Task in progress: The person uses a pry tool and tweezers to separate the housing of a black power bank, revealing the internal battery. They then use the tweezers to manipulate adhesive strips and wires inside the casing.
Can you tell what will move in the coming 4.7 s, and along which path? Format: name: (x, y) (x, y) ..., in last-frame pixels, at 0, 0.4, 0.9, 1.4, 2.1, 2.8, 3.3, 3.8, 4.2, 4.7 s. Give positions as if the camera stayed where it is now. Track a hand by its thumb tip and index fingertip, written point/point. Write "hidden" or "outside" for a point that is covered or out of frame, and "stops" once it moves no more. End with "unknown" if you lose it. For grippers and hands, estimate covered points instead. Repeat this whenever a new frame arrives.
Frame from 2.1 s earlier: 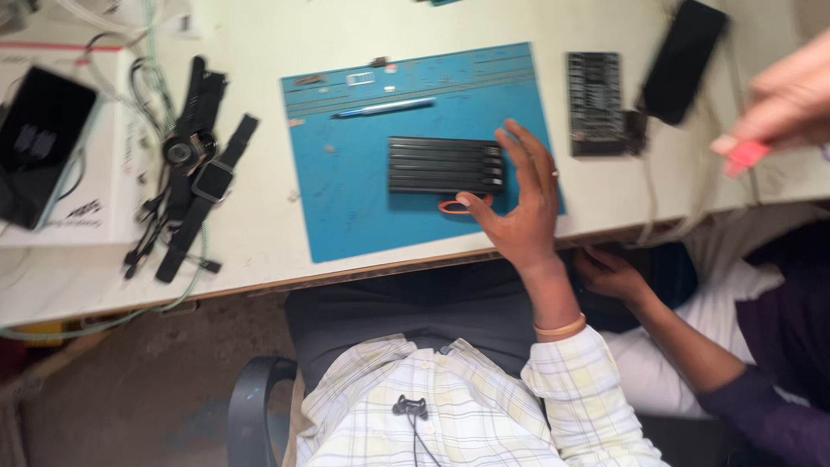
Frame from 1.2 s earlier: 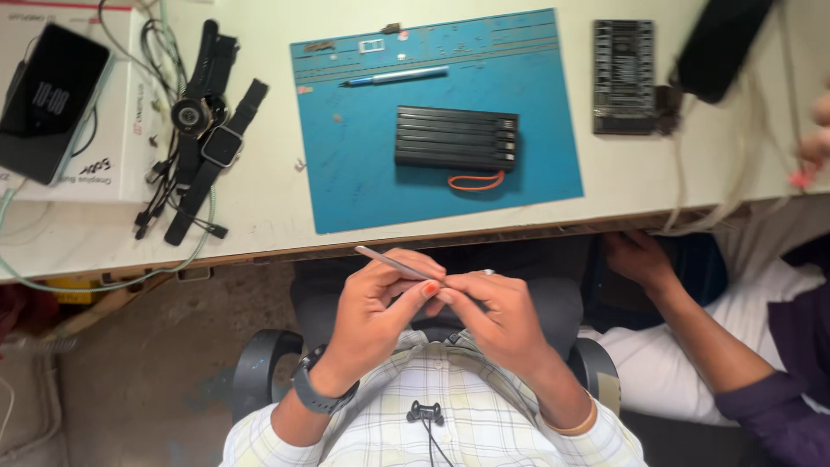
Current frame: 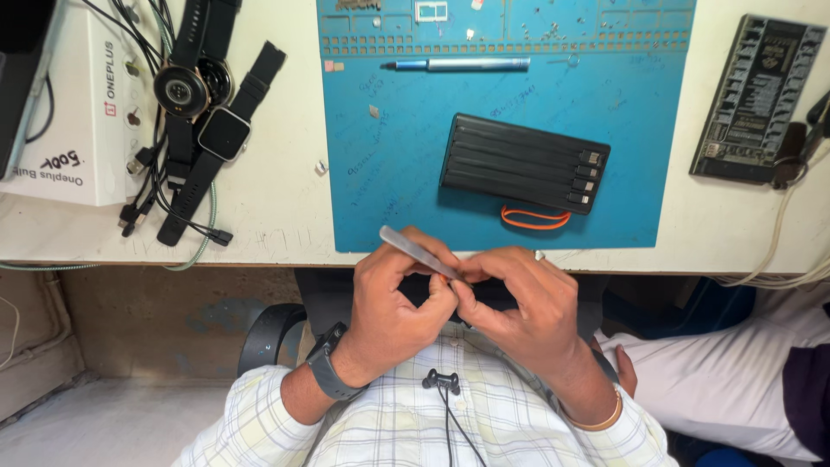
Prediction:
black power bank with orange strap: (525, 163) (525, 163) (525, 163) (515, 169) (505, 182) (505, 178) (508, 171) (500, 164) stops
metal tweezers: (425, 256) (458, 262) (449, 256) (405, 159) (434, 153) (434, 148) (378, 151) (399, 141) (414, 135) (410, 133)
left hand: (444, 277)/(450, 261) (430, 275)/(444, 249) (439, 277)/(436, 261) (367, 165)/(384, 161) (388, 164)/(389, 171) (387, 166)/(389, 169) (392, 166)/(389, 172) (433, 105)/(429, 102) (370, 115)/(381, 105) (406, 168)/(410, 165)
right hand: (449, 284)/(468, 268) (475, 271)/(481, 254) (460, 253)/(474, 203) (489, 212)/(531, 132) (473, 219)/(526, 156) (472, 220)/(522, 154) (474, 210)/(519, 141) (475, 209)/(499, 127) stops

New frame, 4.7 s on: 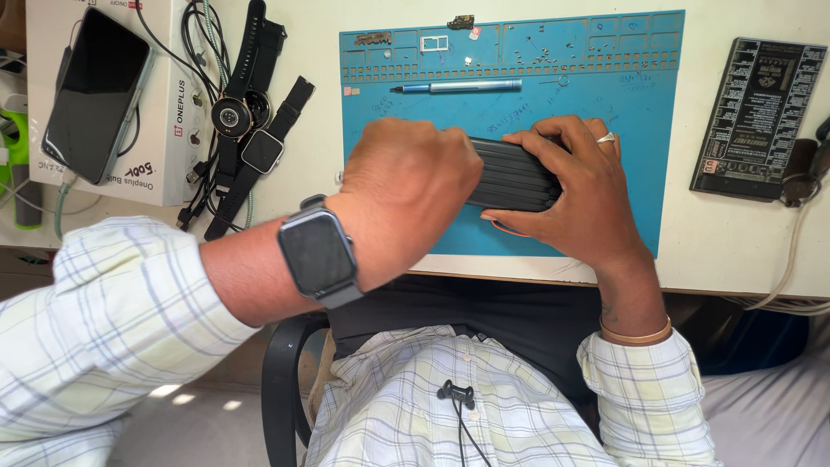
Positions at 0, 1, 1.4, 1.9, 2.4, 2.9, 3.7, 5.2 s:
black power bank with orange strap: (506, 175) (501, 175) (501, 176) (500, 177) (498, 179) (506, 178) (515, 176) (531, 164)
metal tweezers: (424, 152) (417, 148) (417, 144) (407, 147) (397, 151) (404, 151) (411, 152) (407, 195)
left hand: (421, 184)/(423, 181) (385, 153)/(399, 138) (383, 149)/(401, 135) (430, 148)/(422, 153) (396, 155)/(409, 150) (409, 160)/(417, 152) (420, 163)/(426, 150) (408, 200)/(410, 186)
right hand: (485, 222)/(509, 143) (484, 220)/(507, 145) (483, 222)/(507, 147) (483, 221)/(506, 147) (484, 224)/(505, 149) (492, 224)/(513, 146) (498, 224)/(521, 147) (493, 187)/(506, 173)

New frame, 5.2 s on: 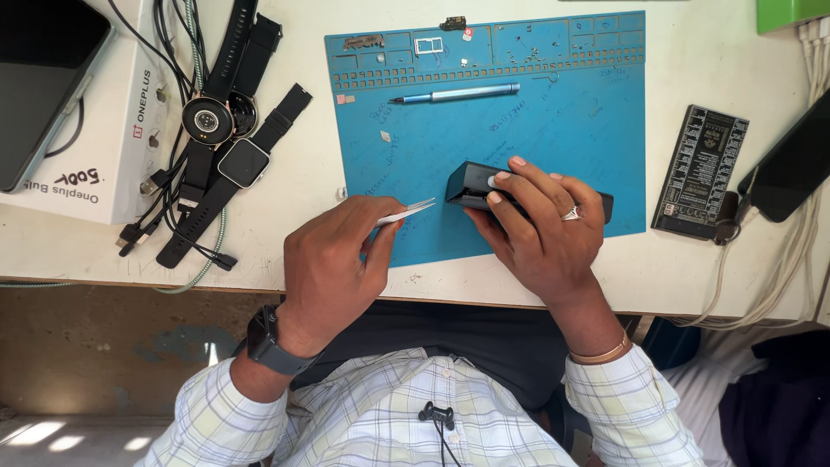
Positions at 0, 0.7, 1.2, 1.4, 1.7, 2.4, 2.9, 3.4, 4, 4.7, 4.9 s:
black power bank with orange strap: (512, 192) (520, 226) (526, 225) (531, 223) (535, 217) (542, 190) (564, 162) (512, 159) (503, 200) (502, 188) (504, 185)
metal tweezers: (393, 217) (426, 247) (449, 251) (458, 249) (463, 242) (461, 227) (485, 182) (463, 160) (413, 236) (417, 200) (426, 191)
left hand: (394, 221)/(398, 207) (424, 246)/(435, 244) (450, 257)/(461, 254) (450, 255)/(459, 250) (460, 250)/(465, 244) (471, 232)/(472, 235) (497, 181)/(480, 190) (431, 175)/(438, 173) (402, 236)/(404, 230) (418, 207)/(415, 201) (408, 204)/(420, 193)
right hand: (471, 210)/(492, 199) (483, 243)/(541, 246) (487, 246)/(558, 245) (493, 237)/(563, 245) (495, 232)/(573, 239) (501, 203)/(583, 214) (523, 168)/(605, 164) (477, 190)/(524, 133) (477, 233)/(503, 167) (477, 225)/(506, 156) (476, 228)/(512, 156)

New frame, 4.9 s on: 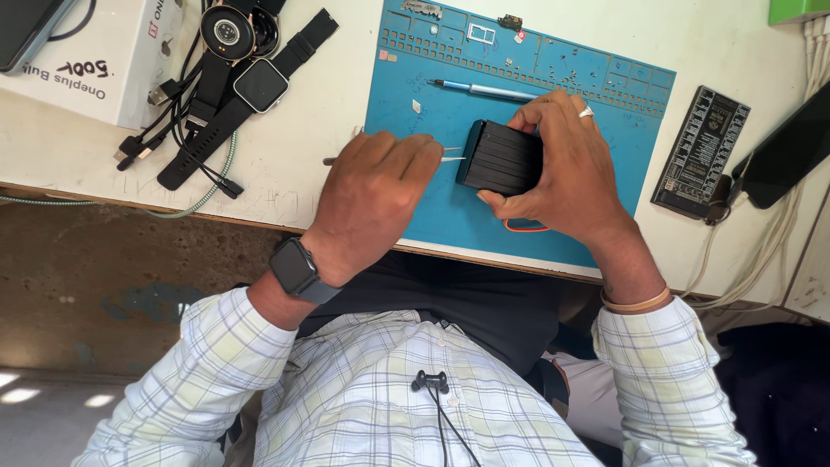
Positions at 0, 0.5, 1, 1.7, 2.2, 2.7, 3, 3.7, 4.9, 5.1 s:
black power bank with orange strap: (508, 161) (517, 163) (511, 161) (510, 160) (511, 153) (506, 164) (501, 164) (489, 166) stops
metal tweezers: (434, 154) (470, 166) (444, 145) (448, 143) (457, 171) (418, 183) (422, 179) (410, 164) (433, 182) (430, 184)
left hand: (414, 165)/(428, 155) (443, 166)/(437, 176) (445, 149)/(450, 144) (456, 148)/(456, 140) (427, 176)/(430, 175) (429, 189)/(426, 192) (423, 190)/(417, 201) (418, 178)/(420, 168) (401, 189)/(410, 184) (398, 190)/(404, 185)
right hand: (476, 202)/(520, 131) (482, 202)/(527, 137) (476, 200)/(521, 134) (475, 198)/(523, 134) (476, 192)/(523, 127) (467, 202)/(519, 138) (462, 198)/(510, 138) (451, 202)/(495, 141) stops

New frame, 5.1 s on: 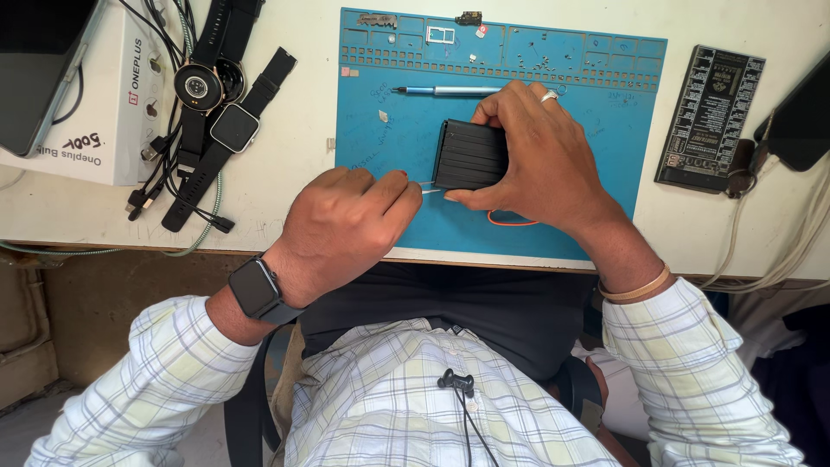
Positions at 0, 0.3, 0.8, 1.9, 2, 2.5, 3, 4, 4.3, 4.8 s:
black power bank with orange strap: (480, 157) (478, 158) (475, 157) (478, 152) (477, 153) (473, 154) (479, 153) (511, 113) (516, 132) (486, 152)
metal tweezers: (421, 187) (421, 185) (396, 174) hidden hidden (422, 177) (406, 179) (387, 183) (392, 133) (354, 148)
left hand: (391, 198)/(396, 192) (396, 201)/(396, 201) (399, 182)/(405, 175) (410, 187)/(402, 188) (408, 182)/(399, 186) (407, 180)/(406, 175) (420, 185)/(416, 178) (394, 172)/(395, 166) (390, 133)/(385, 126) (501, 165)/(505, 55)
right hand: (450, 197)/(485, 133) (448, 198)/(482, 131) (443, 198)/(477, 129) (447, 191)/(478, 127) (444, 192)/(476, 126) (440, 204)/(474, 127) (446, 196)/(482, 125) (476, 132)/(530, 81) (512, 107)/(544, 77) (496, 122)/(513, 97)

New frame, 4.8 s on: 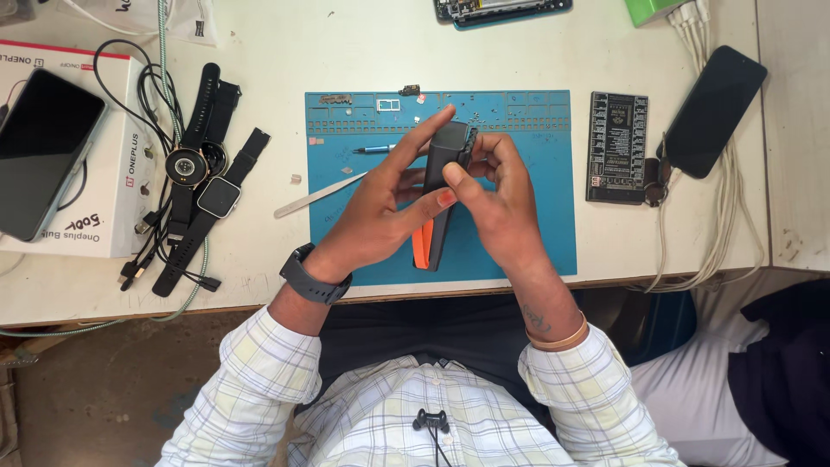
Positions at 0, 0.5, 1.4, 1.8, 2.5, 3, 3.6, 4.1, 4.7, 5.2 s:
black power bank with orange strap: (444, 192) (445, 196) (449, 196) (447, 196) (446, 194) (452, 198) (451, 207) (449, 208) (455, 209) (457, 200)
metal tweezers: (320, 195) (320, 195) (320, 195) (320, 195) (320, 195) (328, 184) (334, 198) (298, 235) (342, 202) (378, 204)
left hand: (456, 200)/(446, 113) (452, 207)/(453, 133) (458, 213)/(461, 136) (455, 214)/(459, 134) (451, 173)/(462, 127) (320, 201)/(316, 176) (319, 204)/(313, 172) (279, 241)/(271, 236) (333, 224)/(341, 200) (372, 214)/(366, 179)
right hand: (448, 166)/(462, 145) (455, 176)/(469, 153) (461, 181)/(473, 155) (459, 187)/(483, 136) (491, 165)/(493, 161) (498, 172)/(514, 163) (502, 184)/(511, 175) (498, 185)/(510, 179) (510, 196)/(519, 192) (507, 182)/(518, 182)

